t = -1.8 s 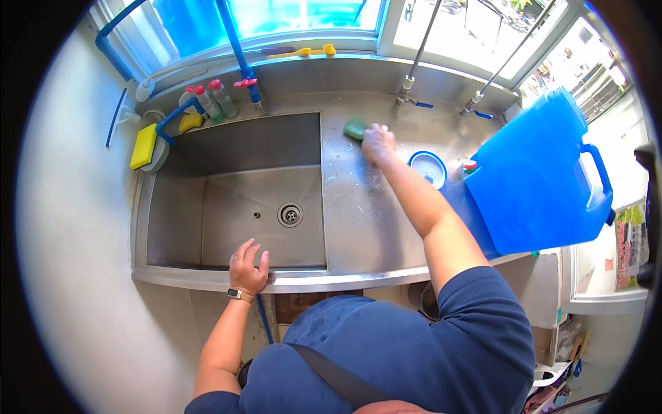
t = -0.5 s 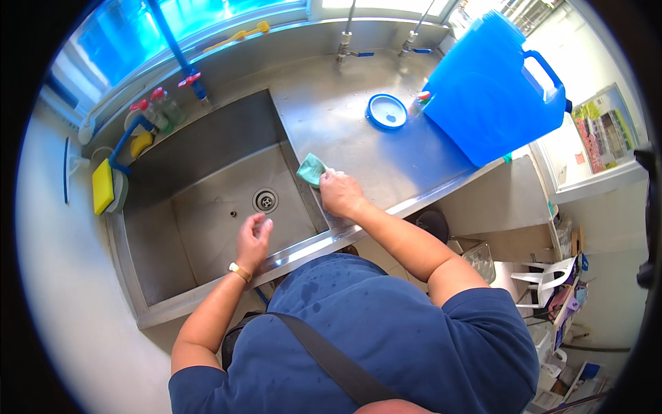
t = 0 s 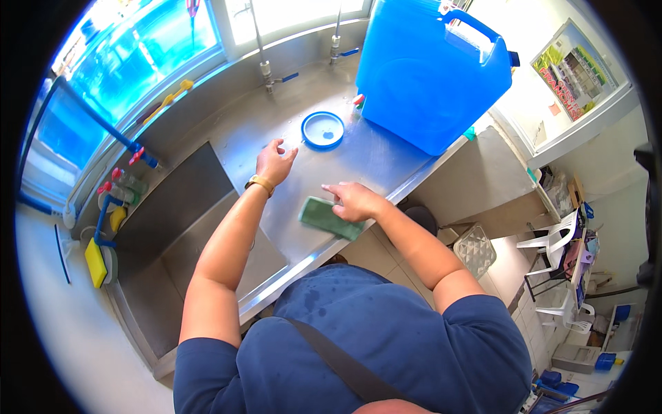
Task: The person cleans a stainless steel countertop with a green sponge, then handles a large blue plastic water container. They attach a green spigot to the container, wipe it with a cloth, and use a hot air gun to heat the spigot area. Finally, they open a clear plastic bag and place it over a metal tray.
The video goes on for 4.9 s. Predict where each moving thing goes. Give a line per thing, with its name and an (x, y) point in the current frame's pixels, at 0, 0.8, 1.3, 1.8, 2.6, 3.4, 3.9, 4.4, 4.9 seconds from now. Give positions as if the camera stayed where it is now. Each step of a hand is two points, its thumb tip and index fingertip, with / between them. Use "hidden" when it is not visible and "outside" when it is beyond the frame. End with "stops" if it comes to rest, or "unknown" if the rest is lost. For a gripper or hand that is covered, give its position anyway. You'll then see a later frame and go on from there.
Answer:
green sponge: (330, 218) (350, 130) (263, 178) (332, 83) (358, 64) (299, 98) (207, 135) (226, 134) (321, 97)
round blue lid: (322, 130) (282, 136) (222, 177) (207, 211) (198, 223) (204, 208) (207, 234) (203, 228) (204, 221)
left hand: (296, 150)/(280, 143) (261, 151)/(258, 154) (205, 200)/(204, 203) (196, 235)/(196, 237) (192, 246)/(192, 249) (197, 232)/(197, 234) (204, 257)/(205, 259) (199, 252)/(199, 253) (197, 244)/(196, 246)
right hand: (329, 211)/(324, 192) (351, 146)/(351, 128) (280, 186)/(268, 174) (329, 90)/(329, 82) (347, 68)/(356, 64) (292, 107)/(293, 93) (206, 154)/(198, 145) (234, 144)/(225, 135) (322, 107)/(324, 95)

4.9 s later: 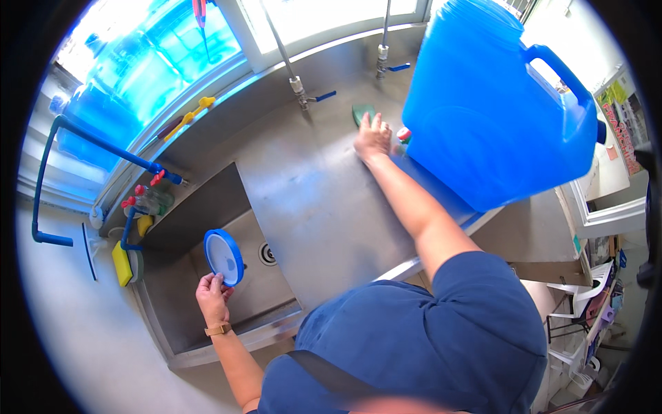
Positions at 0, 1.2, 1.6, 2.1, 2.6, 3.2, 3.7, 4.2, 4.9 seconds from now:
green sponge: (364, 117) (385, 209) (377, 164) (399, 190) (382, 178) (487, 257) (336, 197) (404, 192) (310, 122)
round blue lid: (223, 258) (246, 254) (257, 250) (252, 258) (256, 251) (252, 250) (224, 286) (217, 284) (236, 311)
left hand: (218, 272)/(217, 273) (235, 269)/(235, 269) (243, 265)/(243, 265) (241, 273)/(241, 273) (245, 265)/(245, 265) (239, 264)/(239, 263) (215, 298)/(215, 297) (210, 297)/(210, 297) (235, 328)/(235, 329)
right hand: (364, 129)/(368, 114) (390, 225)/(386, 204) (387, 176)/(374, 164) (408, 201)/(399, 183) (382, 195)/(375, 176) (482, 254)/(488, 245) (345, 210)/(350, 187) (402, 203)/(411, 183) (325, 127)/(310, 120)

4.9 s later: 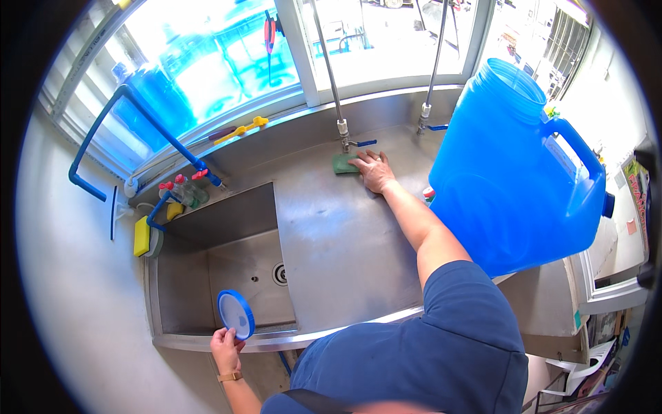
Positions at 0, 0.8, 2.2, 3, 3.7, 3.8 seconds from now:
round blue lid: (236, 314) (180, 267) (311, 215) (326, 207) (334, 217) (334, 217)
left hand: (231, 328)/(230, 328) (191, 263)/(197, 258) (291, 210)/(291, 209) (304, 206)/(297, 201) (319, 194)/(319, 205) (326, 200)/(325, 214)
right hand: (361, 171)/(349, 161) (363, 259)/(356, 245) (433, 335)/(428, 337) (483, 348)/(482, 350) (497, 304)/(494, 310) (496, 302)/(492, 311)

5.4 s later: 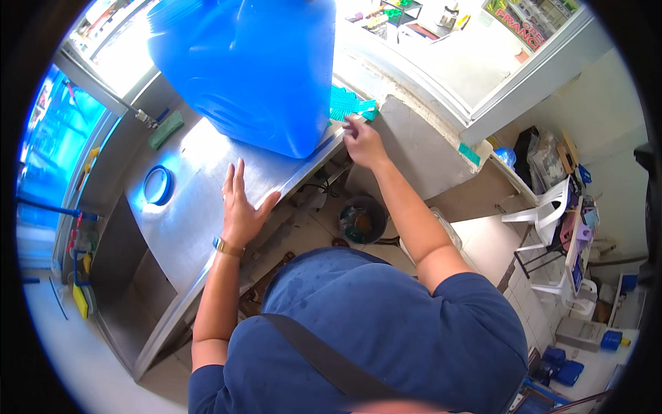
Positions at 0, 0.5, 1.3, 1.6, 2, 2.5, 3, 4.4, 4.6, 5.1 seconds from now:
small green plastic seal: hidden hidden hidden hidden hidden hidden (335, 114) outside outside outside
left hand: (278, 193)/(238, 159) (310, 125)/(232, 114) (290, 131)/(216, 125) (279, 153)/(215, 143) (247, 206)/(210, 195) (246, 208)/(215, 200) (248, 208)/(217, 200) outside outside outside
right hand: (344, 133)/(345, 113) (327, 101)/(318, 82) (314, 117)/(324, 112) (326, 112)/(333, 106) (334, 114)/(336, 106) (335, 124)/(334, 112) (336, 122)/(337, 111) outside outside outside

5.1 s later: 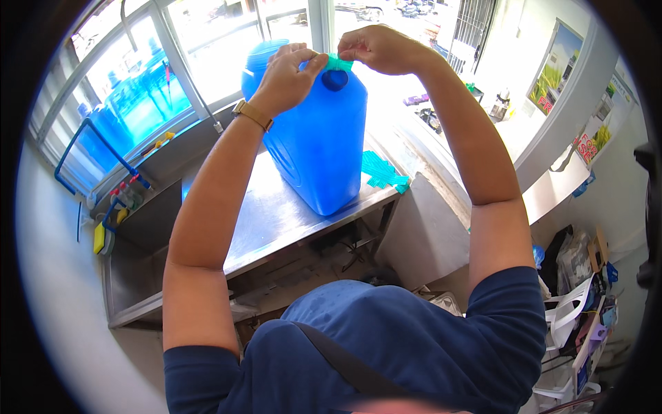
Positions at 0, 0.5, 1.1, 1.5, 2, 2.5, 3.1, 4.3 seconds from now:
small green plastic seal: (337, 64) (333, 68) (336, 74) (336, 72) (332, 75) (334, 77) stops
left hand: (324, 61)/(321, 59) (331, 79)/(321, 69) (333, 95)/(320, 70) (337, 94)/(323, 68) (337, 96)/(323, 68) (334, 98)/(325, 66) (325, 98)/(316, 74) (327, 95)/(317, 78)
right hand: (340, 57)/(340, 57) (339, 72)/(332, 55) (346, 84)/(340, 65) (346, 85)/(340, 65) (344, 82)/(341, 70) (347, 90)/(342, 65) (340, 90)/(330, 65) (343, 85)/(327, 66)

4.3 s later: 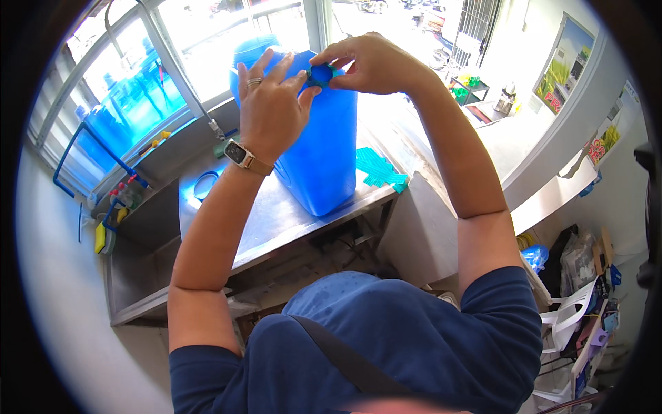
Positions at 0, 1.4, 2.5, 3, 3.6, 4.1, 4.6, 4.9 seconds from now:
grey cloth: hidden hidden (307, 162) (297, 82) (294, 85) (325, 110) (335, 101) (328, 117)
left hand: (313, 93)/(302, 75) (236, 255)/(222, 237) (251, 195)/(240, 165) (256, 70)/(253, 41) (271, 34)/(298, 51) (267, 41)/(298, 55) (273, 39)/(300, 54) (273, 30)/(300, 52)
right hand: (330, 81)/(312, 62) (354, 242)/(353, 241) (331, 160)/(324, 146) (307, 79)/(299, 63) (298, 81)/(294, 56) (317, 122)/(334, 89) (315, 113)/(329, 80) (294, 138)/(304, 108)

